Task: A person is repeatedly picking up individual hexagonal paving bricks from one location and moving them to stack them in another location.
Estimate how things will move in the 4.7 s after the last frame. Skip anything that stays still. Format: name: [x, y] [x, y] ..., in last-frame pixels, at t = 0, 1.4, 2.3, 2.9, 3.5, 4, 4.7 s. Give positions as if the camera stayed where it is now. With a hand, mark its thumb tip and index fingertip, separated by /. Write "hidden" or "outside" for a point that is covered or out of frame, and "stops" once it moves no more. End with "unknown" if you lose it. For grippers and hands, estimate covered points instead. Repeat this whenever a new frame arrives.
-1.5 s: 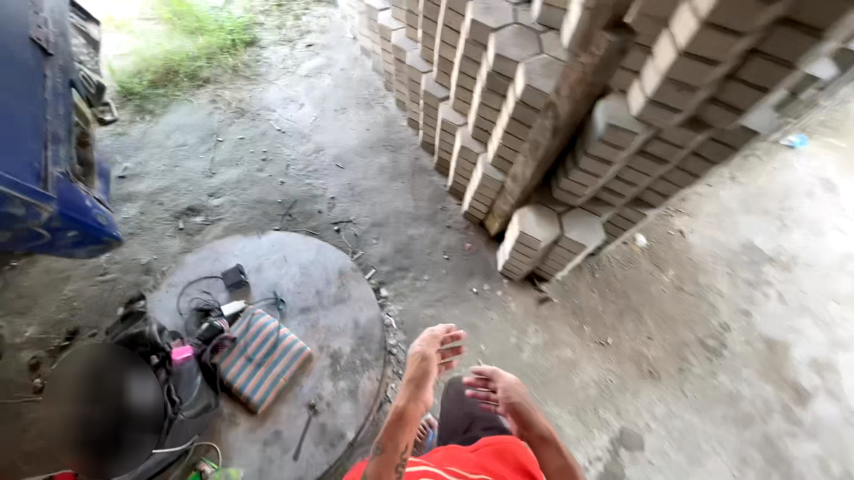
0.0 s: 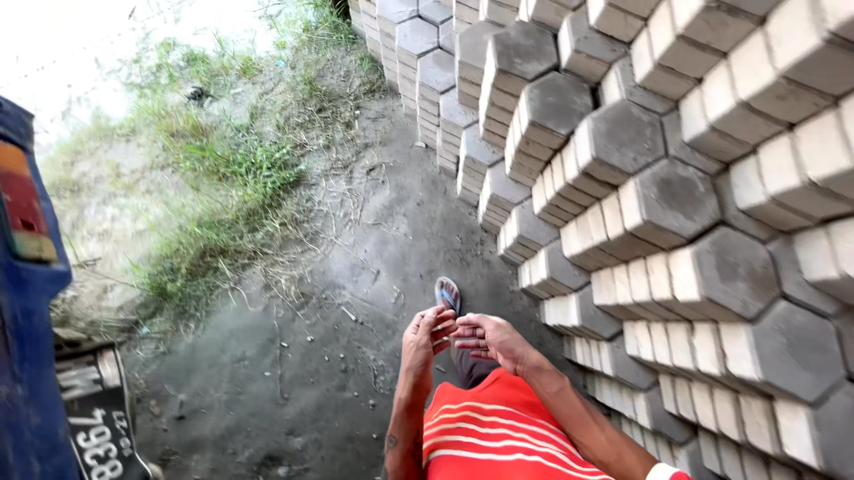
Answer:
hexagonal concrete paving brick: [475, 56] [475, 56] [474, 69] [466, 75] [416, 123] [391, 188] [553, 398]
left hand: [431, 317]/[442, 313] [416, 1]/[419, 19] [484, 21]/[476, 47] [469, 51]/[464, 62] [415, 106]/[431, 105] [390, 190]/[417, 190] [589, 396]/[578, 394]
right hand: [466, 321]/[454, 328] [449, 56]/[442, 68] [467, 111]/[462, 117] [466, 101]/[461, 102] [412, 169]/[409, 168] [383, 201]/[404, 228] [522, 426]/[531, 417]

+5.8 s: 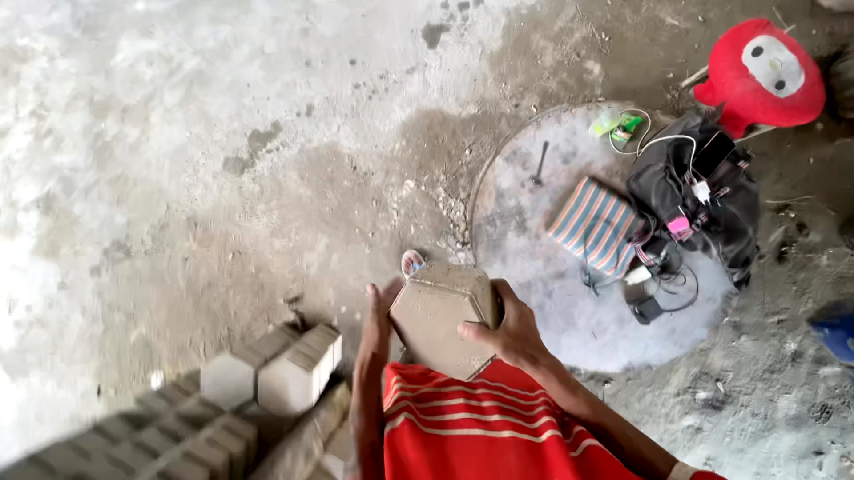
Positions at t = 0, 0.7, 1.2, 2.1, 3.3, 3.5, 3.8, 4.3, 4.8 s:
hexagonal concrete paving brick: [443, 320] outside outside outside outside outside outside outside outside
left hand: [366, 288]/[389, 281] outside outside outside outside outside outside outside outside
right hand: [456, 335]/[478, 298] outside outside outside outside outside outside outside outside

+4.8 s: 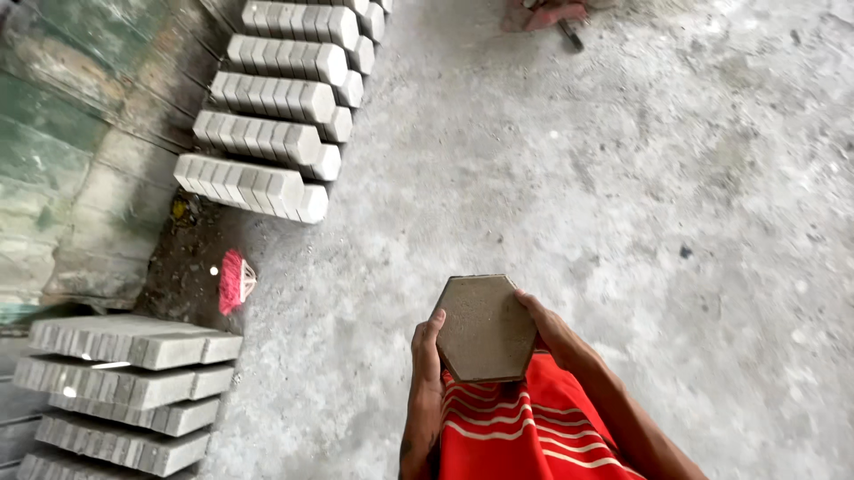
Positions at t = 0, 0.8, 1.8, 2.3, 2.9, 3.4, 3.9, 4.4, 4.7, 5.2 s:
hexagonal concrete paving brick: [483, 328] outside outside outside outside outside outside outside outside outside
left hand: [444, 306]/[448, 323] outside outside outside outside outside outside outside outside outside
right hand: [512, 286]/[515, 308] outside outside outside outside outside outside outside outside outside

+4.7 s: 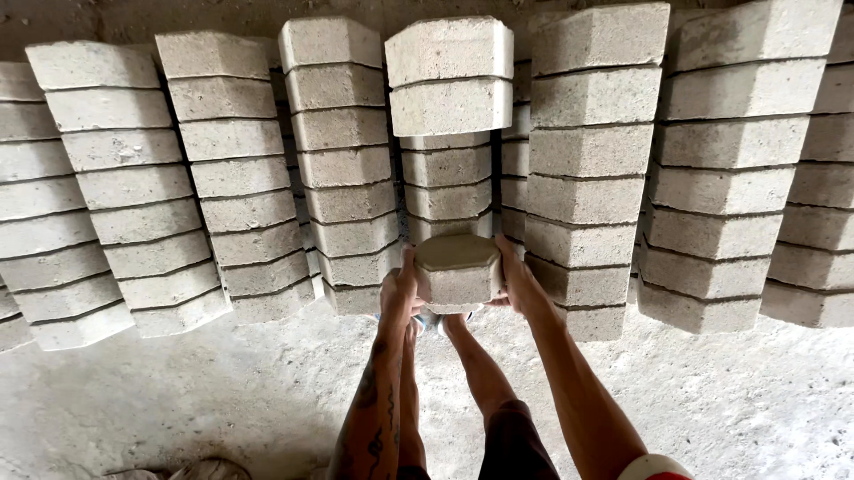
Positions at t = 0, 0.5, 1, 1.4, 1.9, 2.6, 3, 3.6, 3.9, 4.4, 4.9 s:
hexagonal concrete paving brick: [458, 271] [456, 258] [449, 163] [451, 161] [452, 160] [452, 161] [453, 159] [454, 153] [454, 153] [454, 153] hidden
left hand: [414, 245]/[415, 271] [457, 266]/[393, 230] [451, 158]/[375, 129] [447, 146]/[384, 130] [452, 152]/[397, 146] [438, 165]/[403, 151] [424, 173]/[423, 176] [399, 458]/[366, 403] outside outside outside
right hand: [490, 229]/[504, 258] [475, 253]/[494, 243] [474, 143]/[494, 145] [479, 138]/[497, 140] [480, 138]/[500, 143] [484, 154]/[514, 142] [489, 153]/[524, 135] [435, 411]/[445, 417] outside outside outside

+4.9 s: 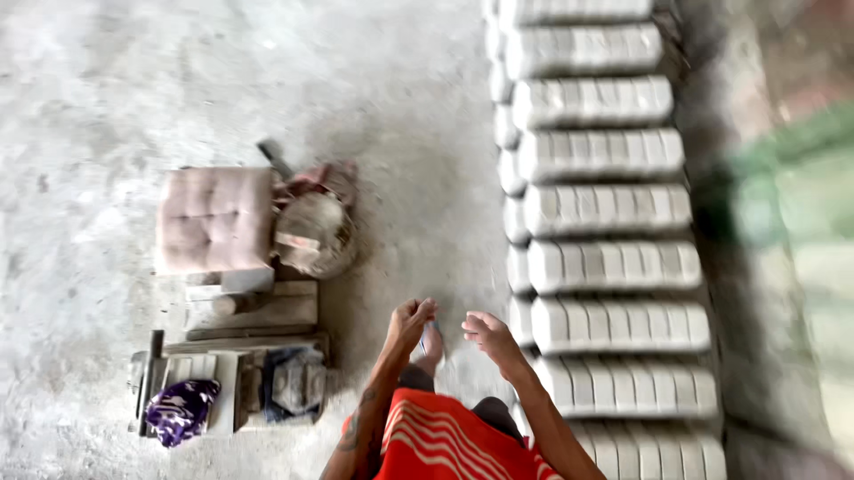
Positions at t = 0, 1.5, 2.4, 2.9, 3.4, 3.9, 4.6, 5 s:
left hand: [427, 302]/[433, 313] outside outside outside outside outside outside outside
right hand: [470, 320]/[466, 322] outside outside outside outside outside outside outside

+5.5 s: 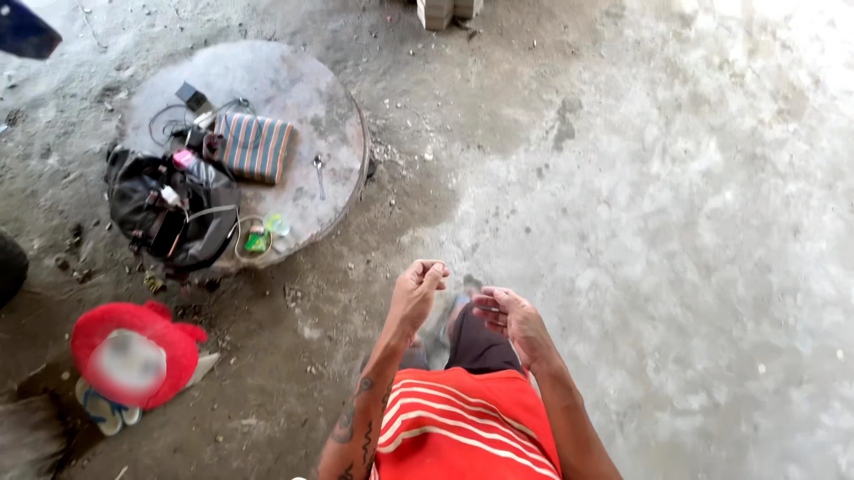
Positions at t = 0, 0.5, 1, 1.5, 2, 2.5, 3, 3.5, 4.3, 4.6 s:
left hand: [441, 269]/[445, 270] [448, 84]/[453, 92] outside outside outside outside outside outside outside outside
right hand: [497, 293]/[481, 291] [493, 32]/[478, 48] outside outside outside outside outside outside outside outside

